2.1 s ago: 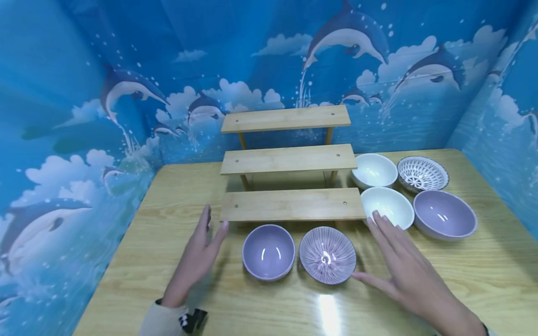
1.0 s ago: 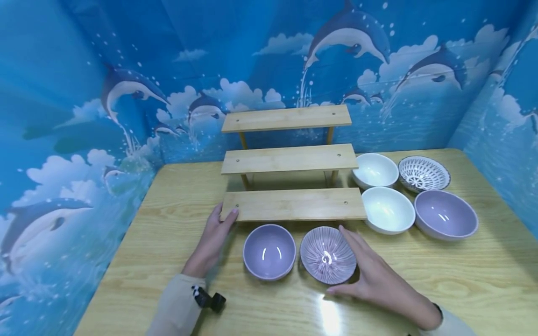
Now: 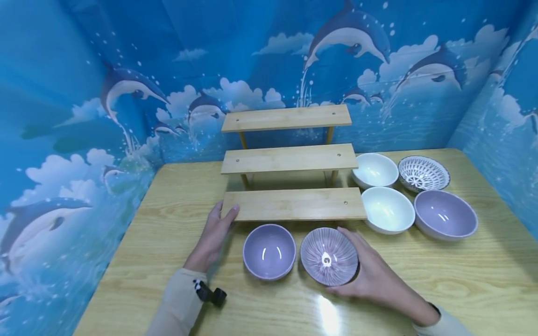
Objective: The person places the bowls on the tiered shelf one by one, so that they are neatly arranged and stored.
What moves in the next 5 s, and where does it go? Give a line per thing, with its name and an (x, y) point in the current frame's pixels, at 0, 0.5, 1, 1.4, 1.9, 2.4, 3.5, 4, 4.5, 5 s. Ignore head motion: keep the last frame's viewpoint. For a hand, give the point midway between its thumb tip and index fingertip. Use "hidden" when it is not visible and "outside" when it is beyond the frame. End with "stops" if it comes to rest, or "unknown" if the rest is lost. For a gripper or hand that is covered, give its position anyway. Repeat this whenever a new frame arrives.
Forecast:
purple striped bowl: (329, 257) (337, 254) (332, 185) (320, 126) (295, 108) (277, 104) (264, 105) stops
right hand: (332, 258) (340, 255) (336, 185) (324, 127) (299, 105) (281, 103) (281, 100) (308, 130) (315, 205) (302, 245)

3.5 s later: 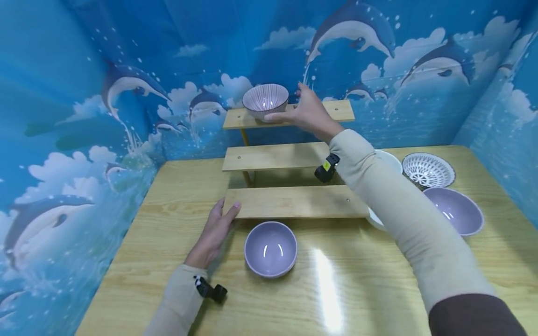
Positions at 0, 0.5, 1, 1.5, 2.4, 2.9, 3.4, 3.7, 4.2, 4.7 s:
plain purple bowl: (271, 249) (271, 249) (271, 249) (271, 249) (271, 249) (271, 250) (273, 255) (276, 255) (293, 226) (320, 156)
right hand: (283, 97) (309, 127) (317, 203) (304, 244) (280, 250) (277, 252) (276, 258) (281, 257) (299, 228) (322, 158)

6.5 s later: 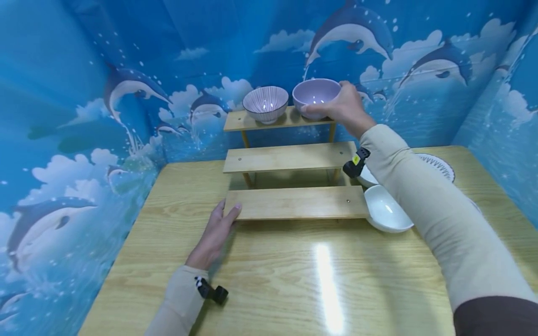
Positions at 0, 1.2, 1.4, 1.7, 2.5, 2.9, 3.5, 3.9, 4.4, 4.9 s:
plain purple bowl: (454, 216) (454, 216) (454, 216) (454, 216) (454, 216) (455, 213) (457, 213) (461, 194) (409, 169) (347, 151)
right hand: (319, 92) (381, 128) (402, 147) (430, 172) (462, 211) (457, 214) (461, 215) (466, 195) (412, 166) (350, 146)

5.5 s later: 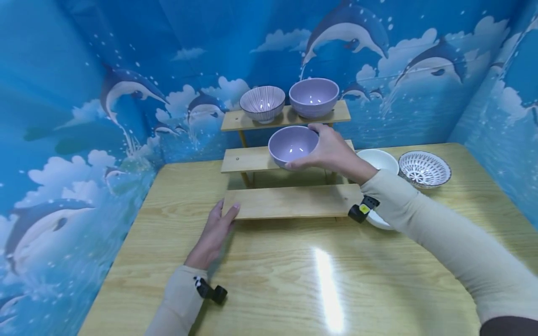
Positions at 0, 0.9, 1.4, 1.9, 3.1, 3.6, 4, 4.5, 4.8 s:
plain purple bowl: (294, 147) (268, 145) stops
white bowl: (382, 217) (382, 217) (382, 217) (382, 217) (390, 205) (406, 192) (402, 164) (359, 149) (340, 148)
right hand: (298, 144) (271, 141) (312, 146) (366, 170) (391, 206) (412, 193) (405, 164) (363, 145) (343, 144)

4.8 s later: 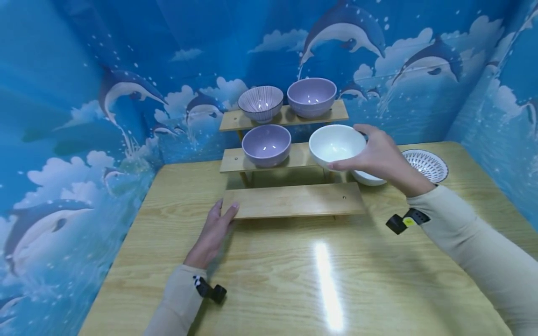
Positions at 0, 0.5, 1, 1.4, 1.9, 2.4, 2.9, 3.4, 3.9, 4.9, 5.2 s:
white bowl: (338, 147) (321, 142) stops
black and white patterned bowl: (425, 166) (425, 166) (425, 166) (425, 166) (425, 166) (425, 166) (422, 166) (423, 166) (437, 162) (367, 190) (338, 194)
right hand: (340, 143) (324, 139) (324, 137) (362, 146) (415, 162) (435, 167) (426, 168) (427, 168) (443, 163) (371, 189) (340, 194)

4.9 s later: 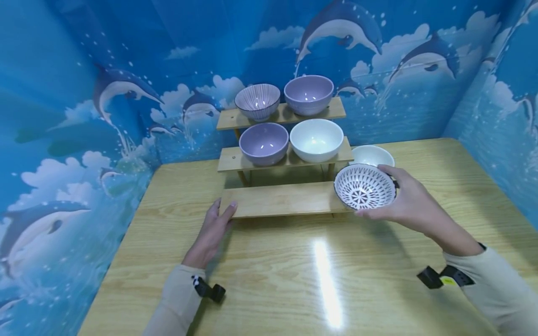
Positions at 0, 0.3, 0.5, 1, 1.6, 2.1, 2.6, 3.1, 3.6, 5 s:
black and white patterned bowl: (365, 188) (336, 192) (316, 194) (280, 192) (268, 194) stops
white bowl: (372, 159) (372, 159) (372, 159) (372, 159) (372, 159) (372, 159) (372, 159) (372, 159) (371, 162) (396, 173)
right hand: (368, 187) (338, 192) (320, 193) (284, 192) (272, 194) (325, 197) (383, 183) (389, 172) (368, 166) (400, 176)

